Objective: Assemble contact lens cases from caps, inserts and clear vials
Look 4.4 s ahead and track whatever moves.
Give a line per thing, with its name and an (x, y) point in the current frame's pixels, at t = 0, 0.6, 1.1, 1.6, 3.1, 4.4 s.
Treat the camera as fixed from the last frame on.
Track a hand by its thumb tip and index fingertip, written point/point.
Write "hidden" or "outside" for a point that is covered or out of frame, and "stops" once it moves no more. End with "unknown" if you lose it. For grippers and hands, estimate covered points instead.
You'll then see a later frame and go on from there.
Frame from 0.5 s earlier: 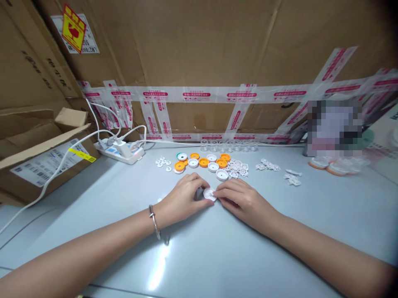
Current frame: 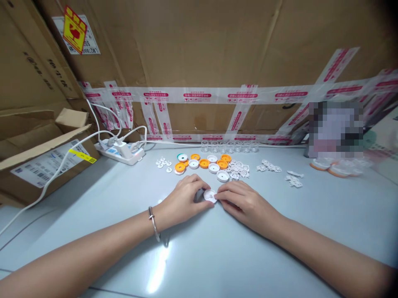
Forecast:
orange cap: (205, 164) (205, 164) (207, 164) (219, 176) (213, 202) (212, 196)
left hand: (214, 204)/(212, 192) (182, 167)/(183, 163) (206, 168)/(205, 165) (213, 173)/(212, 176) (207, 196)/(210, 196) (205, 197)/(209, 200)
right hand: (222, 200)/(215, 201) (234, 182)/(241, 191) (240, 183)/(244, 194) (240, 184)/(234, 183) (216, 204)/(217, 203) (212, 207)/(213, 198)

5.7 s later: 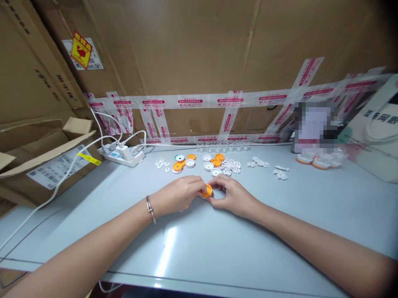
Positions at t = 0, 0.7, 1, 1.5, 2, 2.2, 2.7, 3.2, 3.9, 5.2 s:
white round cap insert: hidden hidden (206, 196) (208, 188) (213, 191) (214, 192) (215, 187) (209, 181) hidden (207, 198)
orange cap: (207, 191) (208, 191) (206, 191) (206, 183) (210, 186) (211, 187) (211, 183) (207, 176) (206, 179) (207, 192)
left hand: (200, 191)/(207, 195) (200, 194)/(212, 201) (203, 199)/(209, 197) (202, 191)/(204, 190) (206, 194)/(208, 192) (207, 195)/(210, 194) (207, 192)/(208, 192) (205, 182)/(212, 183) (205, 186)/(208, 184) (210, 201)/(211, 189)
right hand: (209, 199)/(206, 191) (211, 198)/(207, 193) (211, 198)/(206, 192) (207, 192)/(207, 184) (212, 193)/(217, 183) (211, 193)/(219, 184) (210, 185)/(216, 186) (216, 173)/(209, 173) (212, 177)/(207, 178) (275, 145)/(277, 153)

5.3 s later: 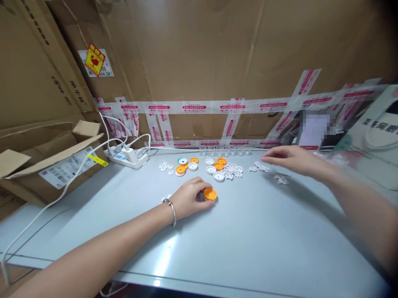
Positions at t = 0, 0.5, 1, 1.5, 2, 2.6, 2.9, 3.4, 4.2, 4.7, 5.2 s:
white round cap insert: (211, 200) (215, 197) (221, 192) (218, 192) (216, 188) (216, 188) (216, 184) (217, 183) (218, 185) (221, 184) (223, 184)
orange cap: (210, 195) (211, 193) (221, 185) (216, 185) (214, 181) (213, 181) (212, 175) (204, 172) (211, 181) (214, 183) (216, 183)
left hand: (213, 203)/(214, 192) (217, 201)/(216, 191) (214, 197)/(219, 185) (211, 195)/(216, 187) (210, 192)/(217, 187) (214, 190)/(218, 185) (210, 179)/(211, 176) (200, 172)/(203, 164) (207, 185)/(217, 176) (208, 188)/(218, 178) (209, 190)/(218, 178)
right hand: (262, 160)/(263, 164) (219, 199)/(208, 193) (220, 196)/(214, 185) (220, 194)/(218, 171) (222, 186)/(212, 180) (221, 183)/(213, 180) (222, 181)/(214, 179) (223, 180)/(215, 181) (222, 183)/(215, 182) (224, 181)/(218, 180) (225, 182)/(220, 180)

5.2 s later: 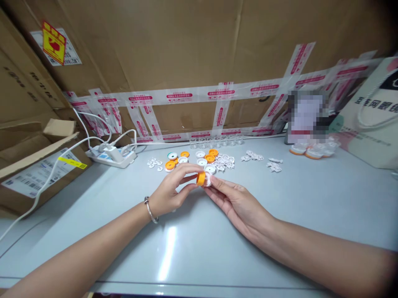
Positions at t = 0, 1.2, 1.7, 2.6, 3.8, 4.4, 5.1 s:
white round cap insert: (208, 180) (204, 188) (203, 188) (200, 194) (204, 201) stops
orange cap: (201, 178) (201, 186) (198, 187) (199, 189) (203, 195) stops
white lens holder stem: (275, 161) (275, 161) (275, 161) (275, 161) (270, 155) (188, 182) (187, 191)
left hand: (195, 186)/(205, 172) (195, 188)/(211, 180) (197, 190)/(208, 181) (196, 193)/(203, 186) (188, 183)/(192, 178) (200, 198)/(200, 165) (198, 200)/(199, 177)
right hand: (211, 176)/(207, 174) (208, 181)/(202, 179) (206, 184)/(201, 183) (202, 180)/(205, 179) (266, 152)/(269, 154) (198, 190)/(197, 193) (203, 171)/(201, 185)

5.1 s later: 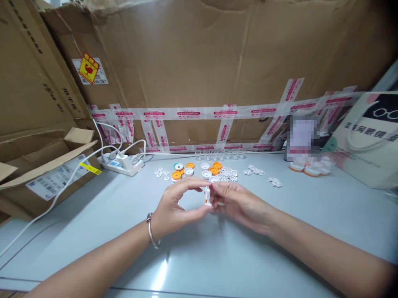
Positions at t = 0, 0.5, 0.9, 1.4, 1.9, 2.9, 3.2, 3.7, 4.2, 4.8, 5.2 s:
white lens holder stem: (208, 196) (204, 189) (205, 191) (204, 191) (213, 203) (214, 201) (209, 189) (211, 191) (211, 193) (211, 195) (214, 199)
white lens basket: hidden (237, 173) (242, 187) stops
white lens basket: hidden hidden hidden (237, 175) (224, 179) (216, 182) (218, 180) (213, 189) (211, 191) (211, 194) (213, 198)
left hand: (210, 207)/(212, 187) (206, 200)/(205, 184) (207, 201)/(208, 187) (206, 202)/(207, 186) (211, 212)/(218, 196) (210, 209)/(222, 194) (206, 198)/(212, 180) (210, 200)/(216, 182) (211, 200)/(215, 185) (215, 204)/(216, 189) (219, 216)/(217, 195)
right hand: (215, 182)/(212, 194) (235, 171)/(236, 173) (237, 167)/(240, 171) (239, 175)/(237, 172) (224, 175)/(221, 175) (221, 184)/(215, 180) (221, 183)/(215, 177) (215, 192)/(206, 180) (214, 192)/(203, 184) (211, 192)/(202, 193) (213, 199)/(206, 205)

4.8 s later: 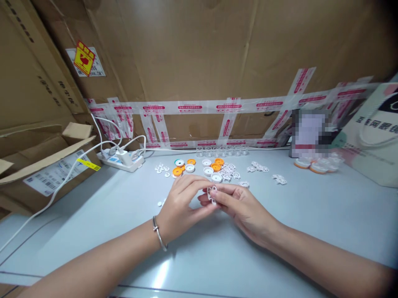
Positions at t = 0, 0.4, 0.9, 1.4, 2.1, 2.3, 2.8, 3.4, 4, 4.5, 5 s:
white lens holder stem: (212, 196) (215, 202) (196, 181) (202, 188) (219, 204) (215, 199) (211, 194) (210, 189) stops
white lens basket: (213, 193) (214, 198) (195, 176) (202, 184) (211, 194) (214, 197) (209, 192) (209, 188) (210, 190) (210, 191) hidden
white lens basket: hidden hidden hidden (234, 176) (221, 189) (219, 190) (214, 188) (213, 183) (213, 188) stops
left hand: (216, 203)/(217, 187) (220, 216)/(219, 194) (201, 191)/(198, 171) (206, 198)/(205, 179) (217, 212)/(224, 197) (217, 208)/(222, 191) (215, 204)/(217, 187) (213, 200)/(214, 182) (214, 202)/(215, 185) (215, 202)/(215, 186) (214, 198)/(215, 187)
right hand: (212, 191)/(203, 192) (215, 199)/(206, 204) (235, 171)/(238, 172) (234, 175)/(236, 175) (214, 188)/(223, 188) (219, 182)/(224, 185) (215, 185)/(213, 182) (216, 185)/(216, 178) (214, 188)/(216, 181) (214, 189)/(214, 183) (210, 193)/(212, 186)

